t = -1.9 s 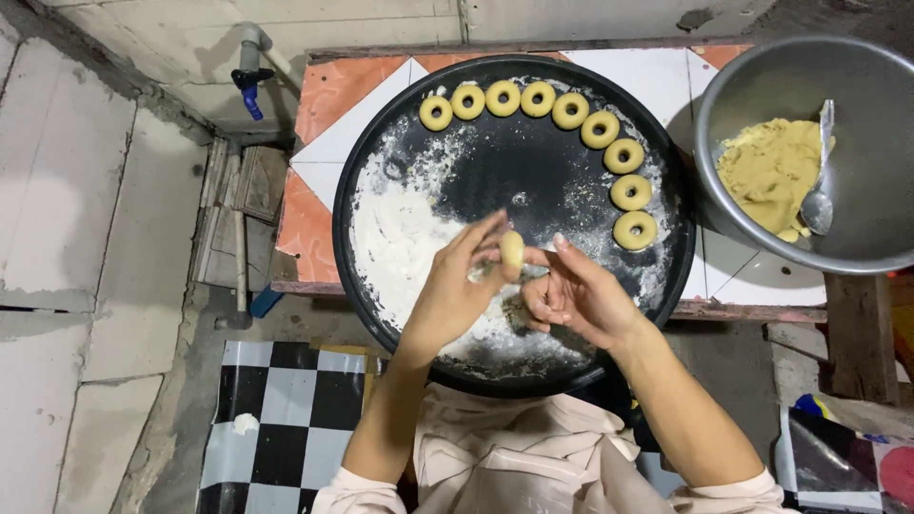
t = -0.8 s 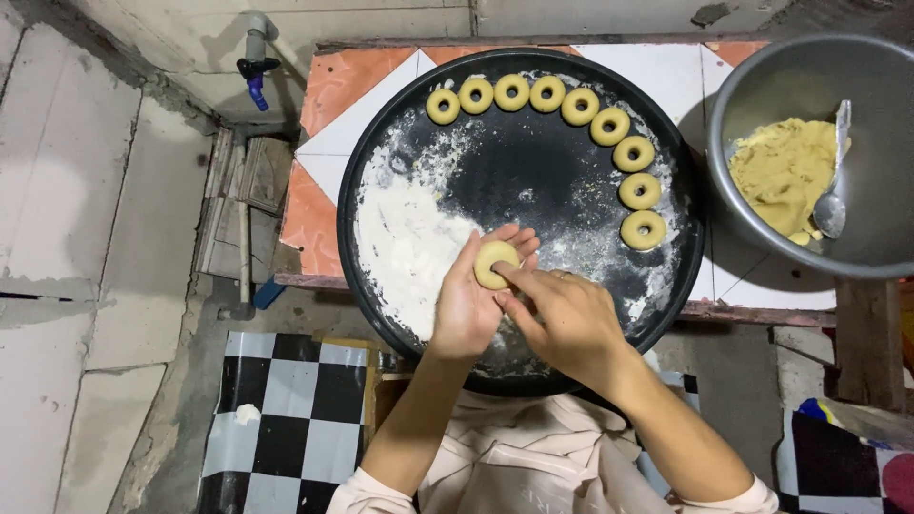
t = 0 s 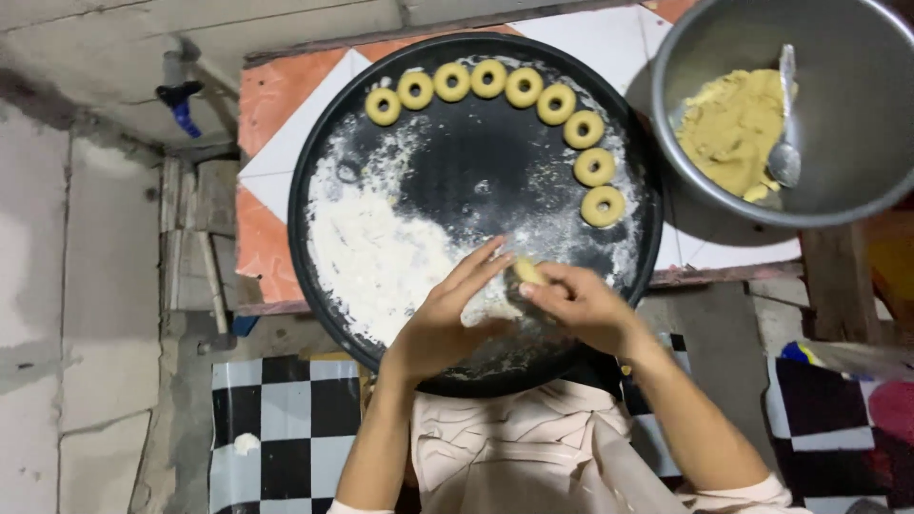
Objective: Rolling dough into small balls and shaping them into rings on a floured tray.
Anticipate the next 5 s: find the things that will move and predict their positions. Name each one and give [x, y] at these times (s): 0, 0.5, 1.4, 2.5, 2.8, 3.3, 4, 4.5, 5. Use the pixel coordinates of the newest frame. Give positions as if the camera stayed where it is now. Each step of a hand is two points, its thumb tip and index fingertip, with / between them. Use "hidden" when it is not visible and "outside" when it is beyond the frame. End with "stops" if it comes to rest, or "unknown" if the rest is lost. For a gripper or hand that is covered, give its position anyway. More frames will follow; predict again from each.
yellow dough ring: [528, 273] [600, 251] [601, 241] stops
left hand: [515, 325]/[517, 255] [535, 339]/[541, 290] [502, 318]/[511, 292] [680, 145]/[700, 115] [698, 139]/[722, 99] [675, 144]/[699, 111] [760, 80]/[768, 75] [729, 98]/[732, 96] [782, 39]/[747, 74]
right hand: [526, 282]/[522, 283] [601, 283]/[610, 243] [573, 294]/[551, 280] [689, 190]/[719, 106] [688, 188]/[715, 123] [683, 172]/[712, 118] [681, 167]/[701, 121] [670, 170]/[673, 121] [717, 127]/[701, 120]

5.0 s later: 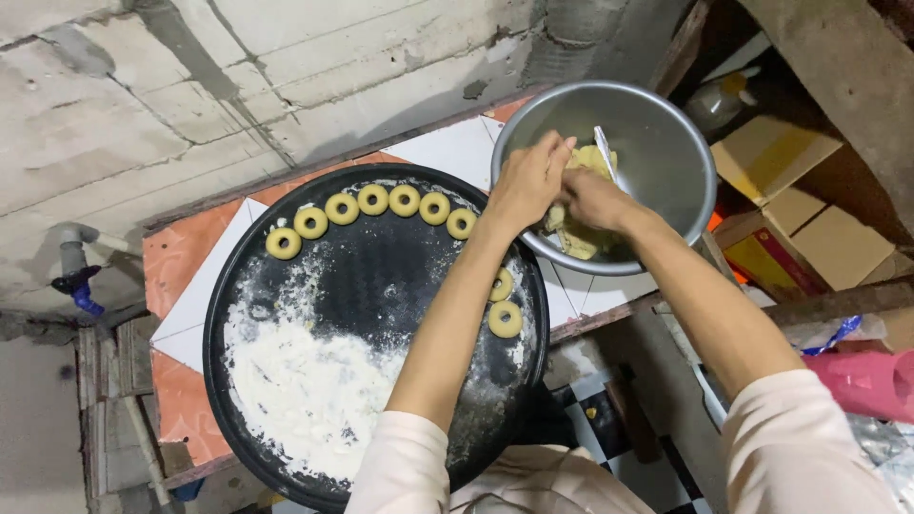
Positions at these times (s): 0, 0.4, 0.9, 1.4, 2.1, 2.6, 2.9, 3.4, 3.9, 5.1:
hand-sized lump of yellow dough: hidden [566, 159] [549, 163] [557, 164] [568, 166] [563, 165] [519, 151] [404, 237] [368, 293] [397, 288]
left hand: [571, 144]/[562, 167] [582, 164]/[582, 140] [575, 142]/[561, 181] [584, 158]/[563, 183] [570, 188]/[565, 184] [582, 169]/[583, 148] [540, 127]/[545, 158] [383, 202]/[403, 231] [361, 255]/[354, 249] [402, 295]/[408, 257]
right hand: [571, 198]/[558, 194] [577, 169]/[575, 132] [562, 224]/[560, 217] [581, 158]/[574, 145] [583, 145]/[582, 134] [571, 153]/[574, 141] [564, 172]/[556, 164] [563, 162]/[554, 155] [370, 323]/[366, 271] [402, 320]/[404, 329]

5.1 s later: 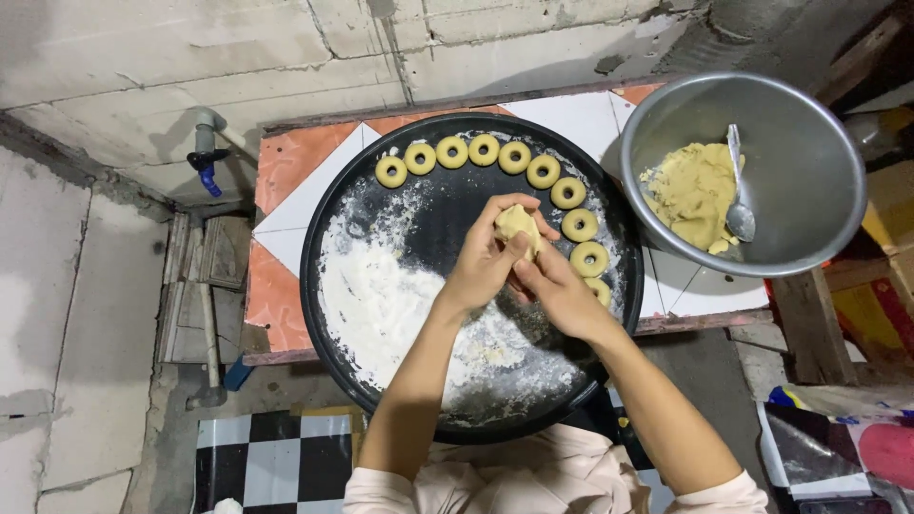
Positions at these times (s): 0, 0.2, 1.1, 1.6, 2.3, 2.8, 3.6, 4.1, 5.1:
hand-sized lump of yellow dough: [517, 230] [529, 236] [460, 228] [444, 231] [479, 230] [491, 228] [508, 225] [537, 214] [442, 207]
left hand: [530, 234]/[537, 202] [554, 265]/[550, 212] [439, 190]/[462, 217] [418, 193]/[453, 217] [448, 191]/[475, 174] [457, 185]/[461, 183] [497, 207]/[491, 201] [520, 213]/[506, 197] [459, 197]/[459, 182]
right hand: [509, 263]/[507, 273] [536, 245]/[534, 273] [621, 242]/[614, 215] [741, 182]/[746, 158] [468, 254]/[467, 207] [484, 252]/[476, 240] [500, 185]/[491, 200] [545, 169]/[532, 178] [482, 204]/[465, 185]

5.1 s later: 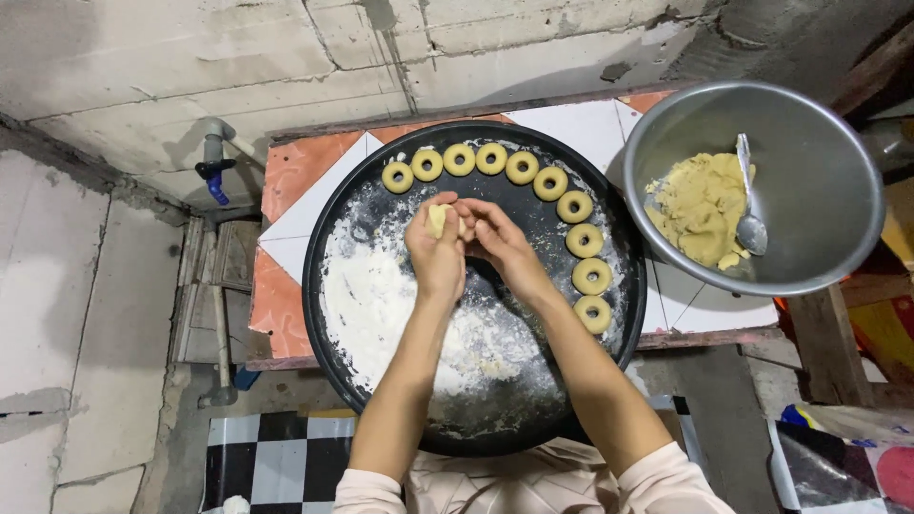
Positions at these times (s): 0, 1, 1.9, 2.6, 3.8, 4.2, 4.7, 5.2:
hand-sized lump of yellow dough: [438, 220] [434, 226] [484, 227] [502, 229] [511, 233] [444, 230] [448, 238] [457, 241]
left hand: [456, 211]/[456, 195] [408, 199]/[435, 234] [423, 195]/[460, 175] [456, 200]/[477, 191] [529, 239]/[517, 204] [422, 210]/[452, 215] [429, 204]/[424, 203] [416, 202]/[442, 192]
right hand: [477, 219]/[461, 198] [489, 220]/[468, 207] [474, 232]/[466, 226] [486, 225]/[492, 193] [548, 194]/[523, 173] [493, 218]/[483, 200] [477, 226]/[466, 208] [448, 254]/[445, 207]

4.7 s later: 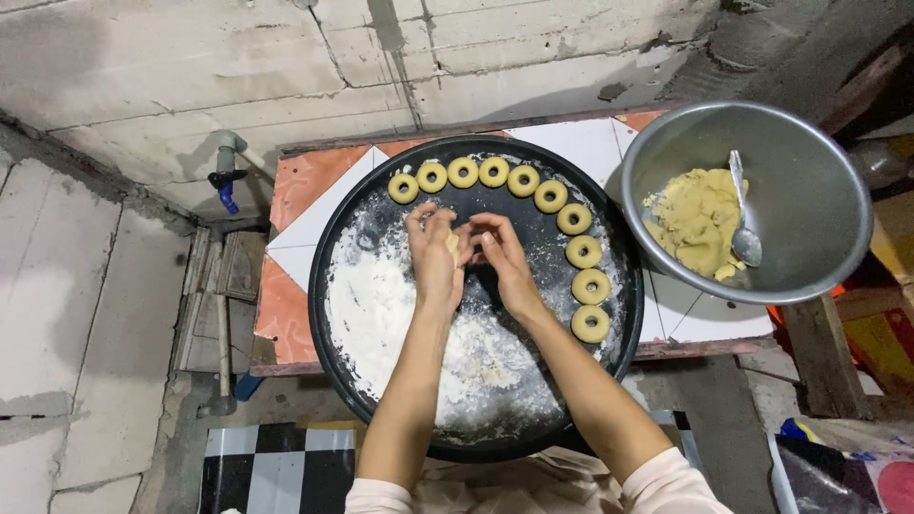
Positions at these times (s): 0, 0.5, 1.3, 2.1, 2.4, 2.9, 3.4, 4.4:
hand-sized lump of yellow dough: [453, 246] [461, 249] [494, 238] [509, 236] [523, 255] hidden hidden [509, 229]
left hand: [435, 212]/[430, 212] [423, 210]/[448, 202] [459, 208]/[463, 211] [524, 236]/[522, 217] [541, 252]/[546, 227] [437, 219]/[461, 264] [427, 211]/[449, 243] [495, 223]/[498, 210]
right hand: [480, 234]/[470, 218] [453, 262]/[450, 215] [494, 230]/[479, 232] [535, 225]/[536, 193] [564, 215]/[549, 203] [495, 236]/[482, 228] [485, 241]/[469, 235] [505, 225]/[488, 240]

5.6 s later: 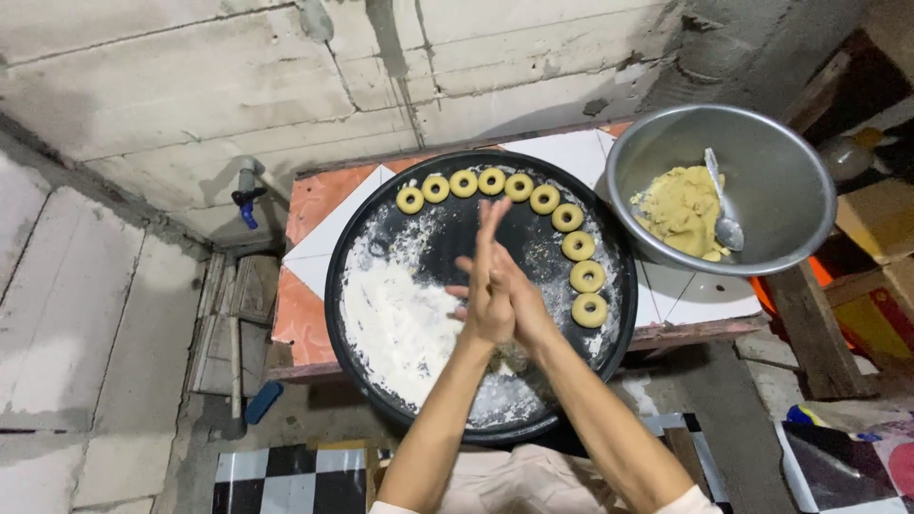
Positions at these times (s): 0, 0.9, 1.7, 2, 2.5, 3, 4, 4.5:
left hand: [495, 268]/[491, 200] [509, 264]/[496, 190] [537, 299]/[499, 208] [522, 253]/[505, 188] [526, 288]/[501, 194] [530, 279]/[498, 200] [520, 283]/[493, 202] [530, 330]/[501, 230]
right hand: [495, 253]/[476, 229] [523, 273]/[503, 206] [553, 226]/[536, 171] [544, 278]/[525, 216] [546, 271]/[532, 206] [535, 245]/[523, 180] [534, 274]/[522, 202] [528, 283]/[546, 205]

